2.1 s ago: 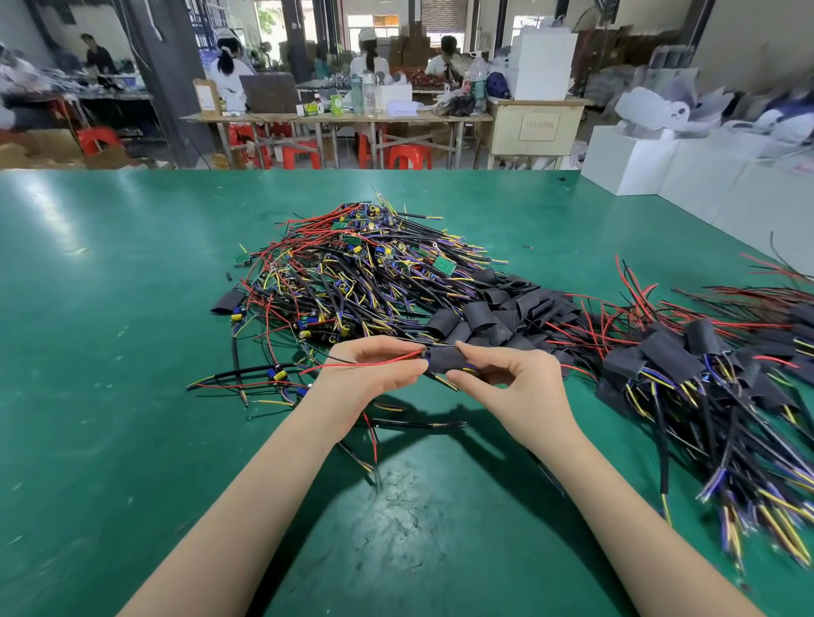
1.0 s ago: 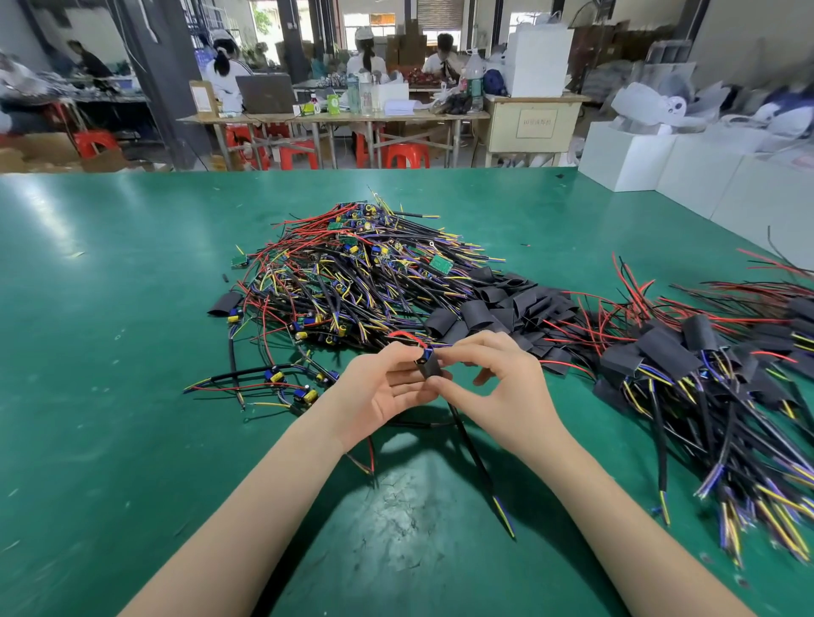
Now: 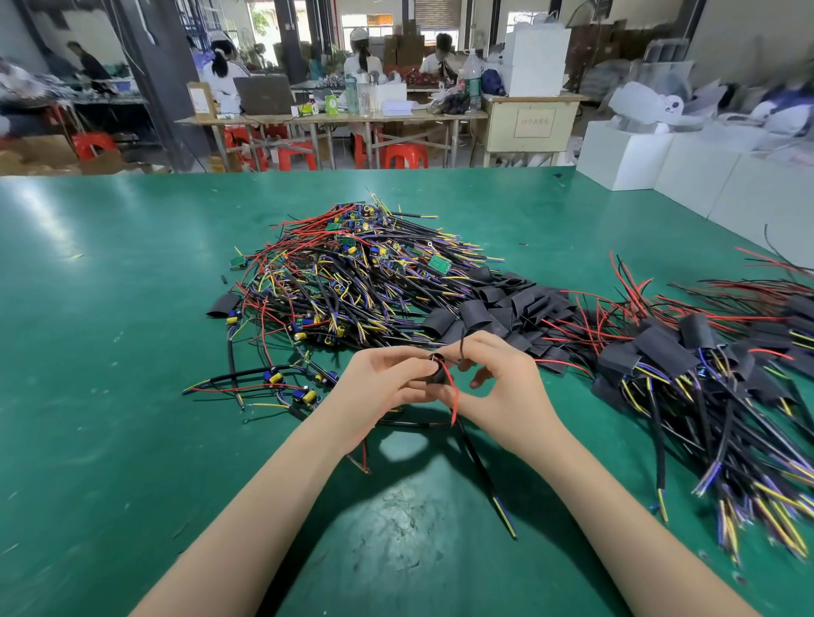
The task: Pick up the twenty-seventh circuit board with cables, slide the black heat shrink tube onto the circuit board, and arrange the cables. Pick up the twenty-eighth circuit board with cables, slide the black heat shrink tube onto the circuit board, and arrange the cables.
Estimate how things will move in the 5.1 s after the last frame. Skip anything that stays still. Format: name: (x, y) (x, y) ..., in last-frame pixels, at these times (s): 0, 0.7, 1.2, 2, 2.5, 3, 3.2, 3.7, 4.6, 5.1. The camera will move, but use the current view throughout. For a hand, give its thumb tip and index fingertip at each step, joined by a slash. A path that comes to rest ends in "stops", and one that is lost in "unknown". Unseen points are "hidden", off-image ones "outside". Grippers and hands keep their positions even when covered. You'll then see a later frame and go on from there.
wired circuit board in black sleeve: (436, 370) (441, 364) (486, 324) (728, 327) stops
black heat shrink tube: hidden hidden hidden hidden (515, 343) (485, 360) (485, 359) (484, 366) (481, 366) (478, 378)
left hand: (429, 369)/(440, 364) (429, 353)/(447, 357) (408, 337)/(434, 347) (407, 343)/(430, 352) (376, 333)/(390, 328) (336, 345)/(339, 316) (335, 335)/(338, 319) (322, 305)/(329, 302) (325, 330)/(345, 299) (352, 342)/(346, 338)
right hand: (434, 386)/(433, 357) (440, 377)/(440, 354) (477, 334)/(478, 310) (708, 338)/(720, 341) (490, 347)/(488, 322) (465, 367)/(474, 361) (480, 367)/(481, 356) (467, 368)/(480, 351) (474, 369)/(478, 355) (467, 390)/(474, 369)

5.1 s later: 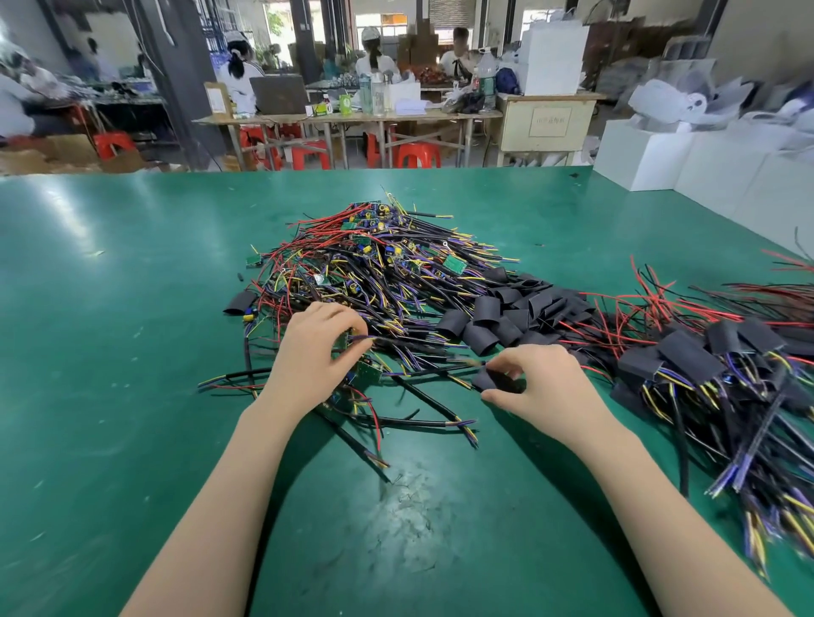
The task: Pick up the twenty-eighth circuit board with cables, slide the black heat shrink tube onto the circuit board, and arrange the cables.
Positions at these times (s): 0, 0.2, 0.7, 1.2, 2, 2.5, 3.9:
small green circuit board with cables: (333, 341) (317, 320) (325, 324) (362, 340) (417, 360) (431, 366) (434, 366)
black heat shrink tube: (495, 380) (502, 365) (517, 330) (493, 352) (491, 345) (468, 371) (466, 376)
left hand: (367, 342)/(361, 338) (349, 310)/(356, 302) (358, 310)/(368, 306) (391, 333)/(398, 336) (424, 375)/(430, 348) (419, 374)/(436, 354) (428, 378)/(431, 348)
right hand: (483, 392)/(490, 371) (494, 379)/(492, 351) (506, 339)/(510, 308) (496, 367)/(485, 341) (483, 361)/(480, 329) (463, 389)/(455, 348) (456, 389)/(452, 350)

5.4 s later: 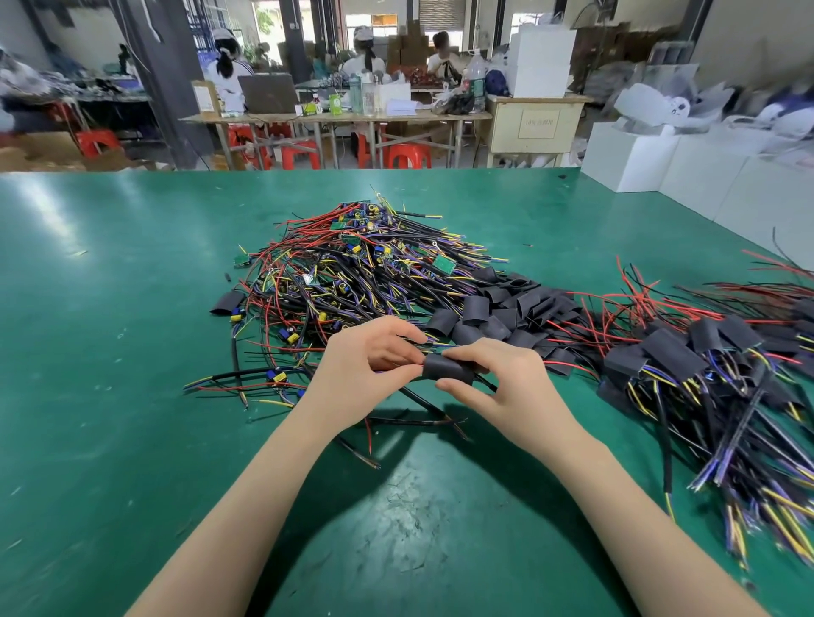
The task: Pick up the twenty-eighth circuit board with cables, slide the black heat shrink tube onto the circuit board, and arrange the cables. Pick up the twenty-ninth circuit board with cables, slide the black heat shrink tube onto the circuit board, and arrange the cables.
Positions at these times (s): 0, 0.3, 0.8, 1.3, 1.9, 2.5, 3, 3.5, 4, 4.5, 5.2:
small green circuit board with cables: (441, 368) (455, 364) (682, 316) (685, 330) stops
black heat shrink tube: (448, 369) (456, 364) (683, 317) (685, 330) stops
small green circuit board with cables: hidden hidden hidden (360, 371) (353, 368) (362, 346) (339, 305) (324, 313) (334, 329) (350, 339) (343, 337)
black heat shrink tube: hidden (468, 337) (468, 337) (468, 337) (468, 337) (468, 337) (469, 335) (498, 351) (499, 364) (501, 366) (515, 336)
left hand: (416, 368)/(420, 342) (406, 350)/(414, 328) (372, 319)/(384, 308) (328, 321)/(345, 297) (364, 373)/(367, 357) (386, 352)/(383, 340) (345, 304)/(356, 294) (345, 311)/(347, 316) (361, 323)/(363, 348) (379, 338)/(393, 344) (367, 332)/(383, 339)
right hand: (438, 384)/(443, 356) (446, 374)/(450, 355) (663, 314)/(695, 305) (545, 328)/(548, 322) (524, 366)/(534, 358) (486, 354)/(472, 340) (468, 353)/(462, 354) (516, 333)/(518, 349) (486, 370)/(495, 351) (489, 368)/(500, 353) (516, 344)/(520, 325)

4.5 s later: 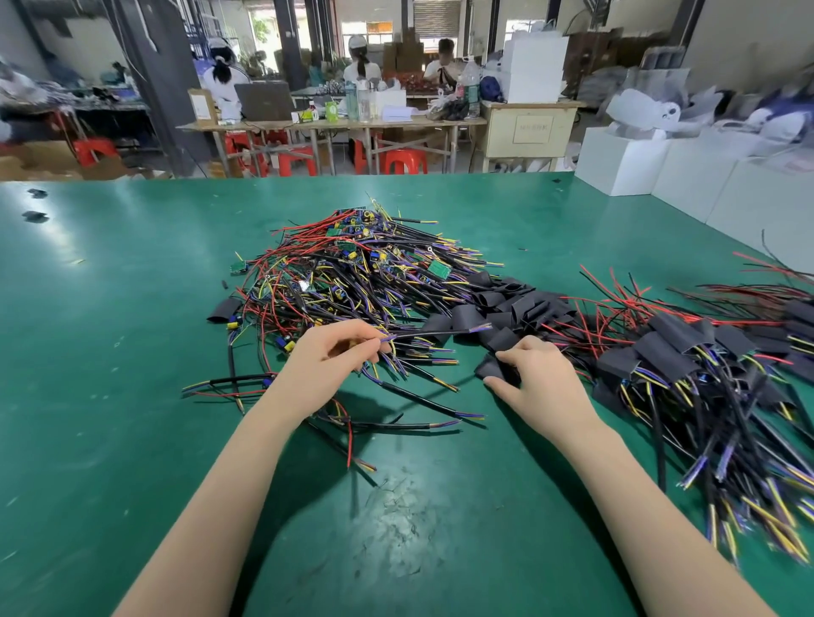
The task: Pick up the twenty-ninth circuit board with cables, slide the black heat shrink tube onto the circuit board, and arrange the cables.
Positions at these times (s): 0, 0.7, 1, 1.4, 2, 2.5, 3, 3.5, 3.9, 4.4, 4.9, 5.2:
small green circuit board with cables: (346, 345) (338, 343) (343, 348) (352, 353) (395, 372) (410, 380) (416, 385) (419, 384) (425, 388) (434, 389) (489, 357) (701, 296)
black heat shrink tube: (496, 370) (509, 340) (509, 340) (494, 358) (471, 377) (457, 385) (452, 392) (448, 391) (447, 392) (447, 393) (491, 357) (703, 296)
left hand: (375, 343)/(389, 349) (363, 338)/(379, 344) (370, 347)/(379, 357) (378, 355)/(385, 365) (404, 379)/(415, 362) (409, 397)/(409, 376) (410, 396)/(415, 378) (420, 394)/(415, 378) (415, 398)/(420, 365) (413, 393)/(415, 383) (389, 344)/(398, 334) (376, 337)/(389, 330)
right hand: (485, 372)/(496, 357) (510, 348)/(514, 329) (509, 348)/(511, 323) (494, 373)/(489, 346) (464, 388)/(457, 366) (449, 399)/(445, 373) (446, 407)/(438, 382) (441, 406)/(434, 379) (441, 408)/(434, 379) (440, 406)/(433, 380) (485, 366)/(481, 346) (689, 295)/(691, 287)

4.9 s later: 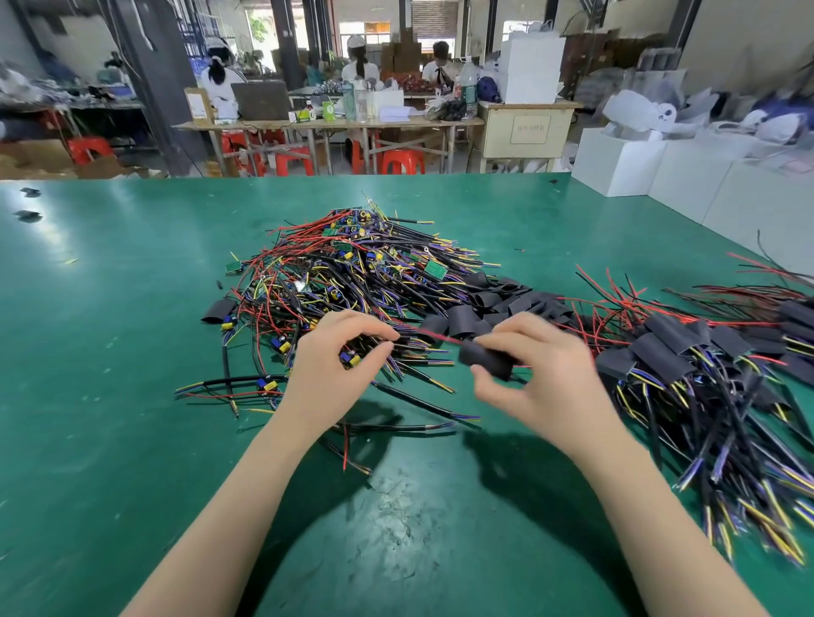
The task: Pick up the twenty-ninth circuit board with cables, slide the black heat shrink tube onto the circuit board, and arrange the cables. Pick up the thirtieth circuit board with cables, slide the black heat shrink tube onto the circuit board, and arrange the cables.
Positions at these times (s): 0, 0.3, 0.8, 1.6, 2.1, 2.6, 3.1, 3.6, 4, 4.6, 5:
small green circuit board with cables: (485, 359) (698, 297) (701, 325) stops
black heat shrink tube: (487, 359) (699, 297) (701, 325) stops
small green circuit board with cables: (350, 359) (350, 359) (350, 359) (350, 359) (350, 359) (349, 368) (349, 373) (337, 345) (345, 342) (361, 350) (404, 369)
black heat shrink tube: hidden (501, 343) (501, 343) (494, 356) (486, 378) (485, 380) (510, 359) (523, 368) (517, 368) (498, 374) (456, 376)
left hand: (385, 345)/(394, 335) (372, 338)/(384, 331) (351, 339)/(361, 329) (340, 348)/(336, 311) (357, 362)/(364, 334) (353, 358)/(360, 333) (361, 372)/(370, 364) (340, 353)/(352, 339) (347, 350)/(358, 336) (366, 357)/(375, 341) (411, 375)/(411, 362)
right hand: (481, 367)/(477, 348) (686, 296)/(688, 288) (582, 314)/(585, 304) (497, 363)/(496, 321) (476, 383)/(479, 354) (474, 385)/(478, 358) (503, 370)/(504, 356) (517, 379)/(521, 366) (512, 380)/(510, 363) (495, 388)/(496, 367) (451, 389)/(451, 368)

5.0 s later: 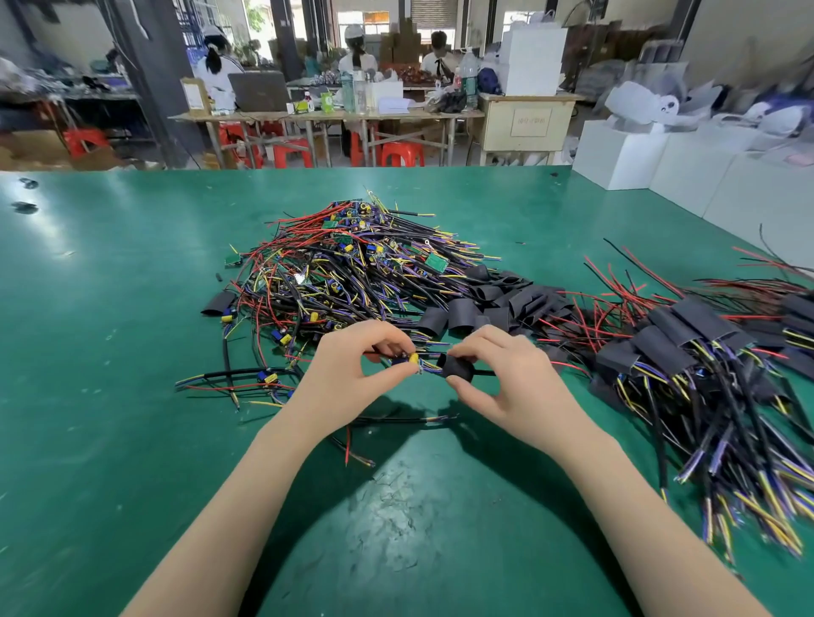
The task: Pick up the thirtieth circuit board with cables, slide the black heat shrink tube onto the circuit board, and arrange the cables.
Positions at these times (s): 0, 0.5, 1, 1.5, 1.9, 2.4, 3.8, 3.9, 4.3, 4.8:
small green circuit board with cables: (407, 360) (420, 367) (420, 366) (417, 361) (420, 360) (421, 361) (423, 373) stops
left hand: (413, 367)/(413, 354) (421, 368)/(421, 360) (418, 363)/(418, 358) (416, 363)/(416, 354) (420, 358)/(418, 354) (419, 361)/(417, 355) (420, 384)/(427, 351) (420, 385)/(425, 351) (422, 384)/(428, 355) (422, 386)/(432, 361)
right hand: (452, 381)/(453, 360) (443, 387)/(440, 359) (446, 376)/(442, 351) (445, 374)/(443, 352) (450, 372)/(450, 351) (447, 381)/(444, 352) (449, 398)/(442, 370) (449, 404)/(442, 371) (453, 397)/(449, 384) (446, 394)/(436, 373)

